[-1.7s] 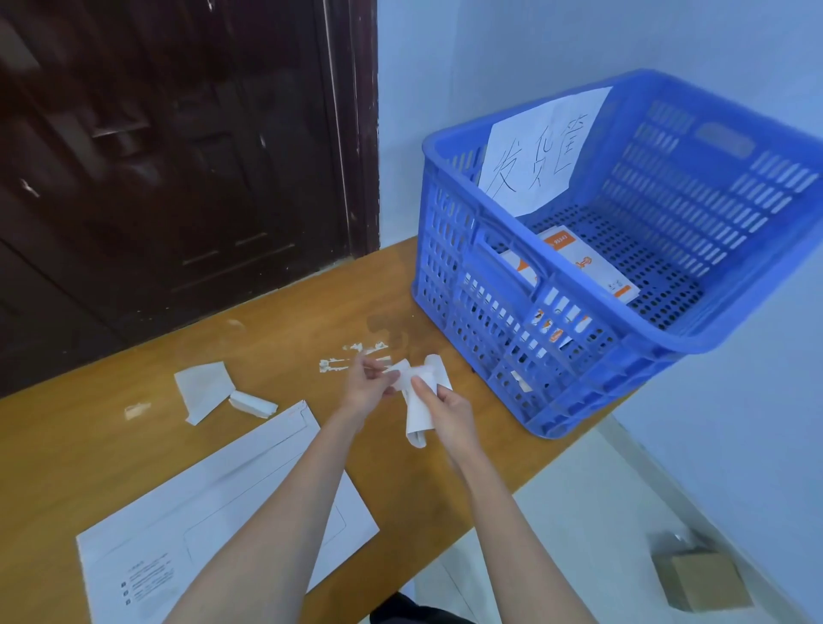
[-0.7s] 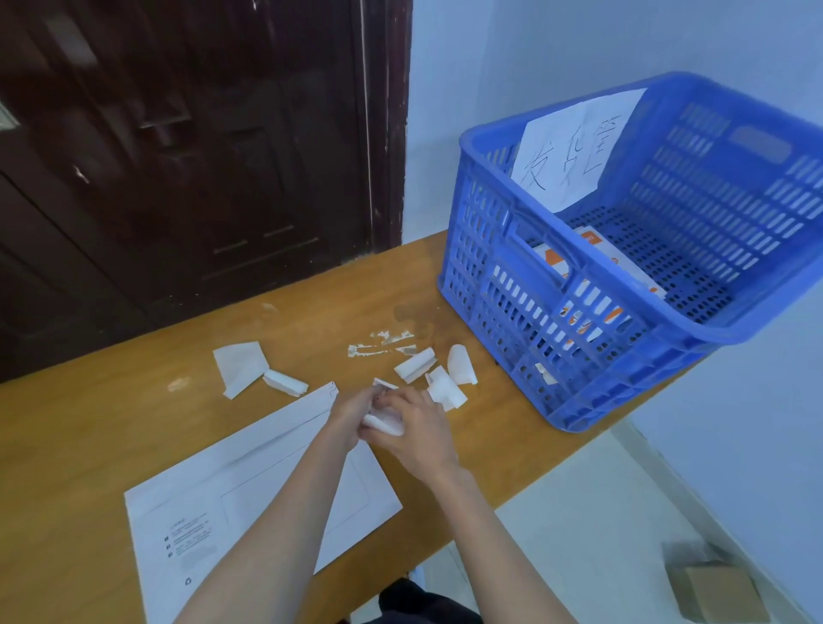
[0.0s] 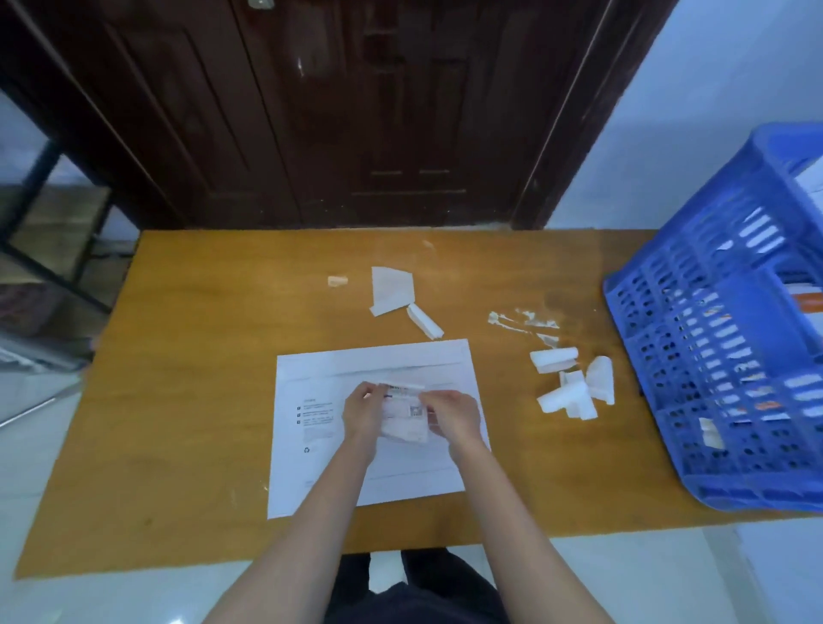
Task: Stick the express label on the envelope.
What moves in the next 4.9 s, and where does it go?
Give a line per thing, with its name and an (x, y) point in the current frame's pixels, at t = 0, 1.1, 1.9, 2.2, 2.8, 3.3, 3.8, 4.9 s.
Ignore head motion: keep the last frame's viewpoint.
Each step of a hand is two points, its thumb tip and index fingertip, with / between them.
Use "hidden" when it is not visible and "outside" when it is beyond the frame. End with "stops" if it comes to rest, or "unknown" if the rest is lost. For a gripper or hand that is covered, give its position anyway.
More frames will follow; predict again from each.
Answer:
left hand: (382, 388)/(387, 398) (374, 395)/(368, 405) (380, 389)/(369, 400) (380, 389)/(368, 404) (376, 391)/(365, 409) (391, 404)/(361, 408) (391, 431)/(364, 415) (389, 469)/(380, 423)
right hand: (422, 397)/(422, 405) (411, 390)/(415, 403) (414, 386)/(422, 399) (414, 386)/(435, 400) (413, 382)/(432, 403) (420, 405)/(435, 411) (415, 425)/(444, 425) (413, 465)/(434, 441)

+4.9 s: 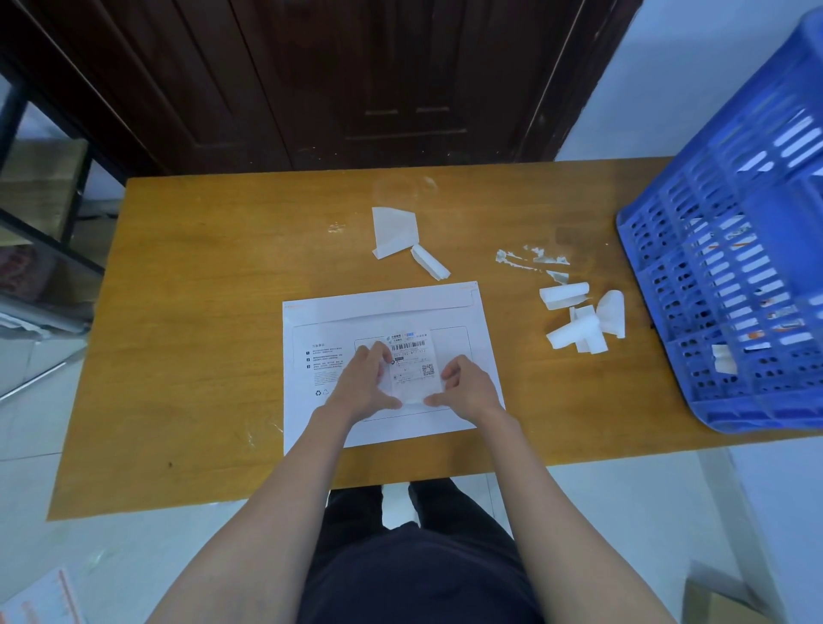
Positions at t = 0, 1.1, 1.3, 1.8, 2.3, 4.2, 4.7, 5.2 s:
white and orange express envelope: (388, 365) (388, 365) (388, 365) (388, 365) (388, 365) (409, 333) (442, 269) (474, 284)
left hand: (402, 406)/(391, 363) (408, 411)/(386, 364) (408, 410)/(371, 361) (395, 413)/(362, 363) (414, 400)/(401, 386) (495, 269)/(510, 227) (457, 205)/(501, 101) (387, 239)/(382, 246)
right hand: (425, 402)/(445, 379) (421, 404)/(445, 379) (435, 411)/(447, 380) (456, 383)/(456, 372) (449, 353)/(462, 365) unknown

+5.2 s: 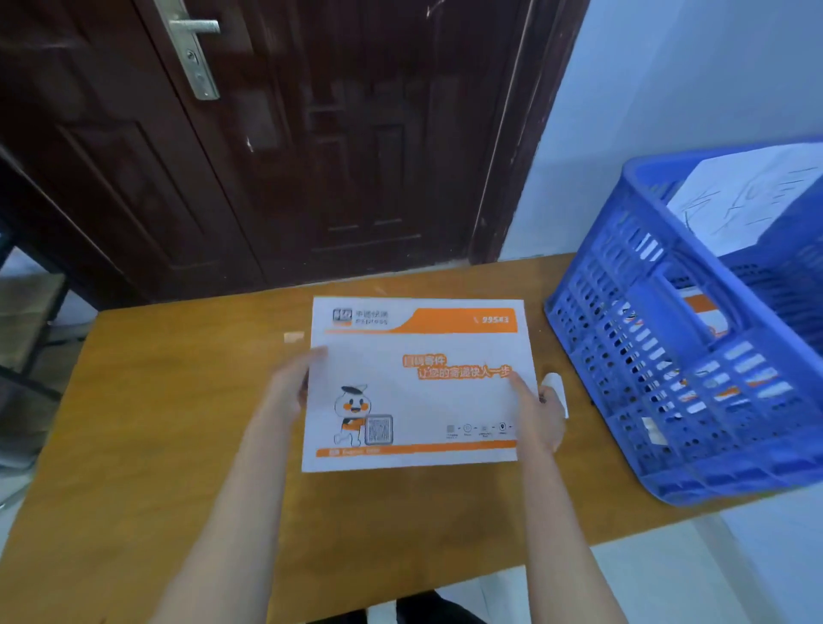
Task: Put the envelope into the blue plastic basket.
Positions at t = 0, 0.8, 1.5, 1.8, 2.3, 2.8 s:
white and orange express envelope: (418, 382) (496, 307) outside outside (763, 317) (711, 343)
left hand: (330, 352)/(327, 358) (416, 267)/(407, 254) outside outside (715, 297)/(687, 291) (675, 334)/(649, 333)
right hand: (518, 374)/(523, 398) (658, 281)/(670, 313) outside outside outside (774, 337)/(785, 338)

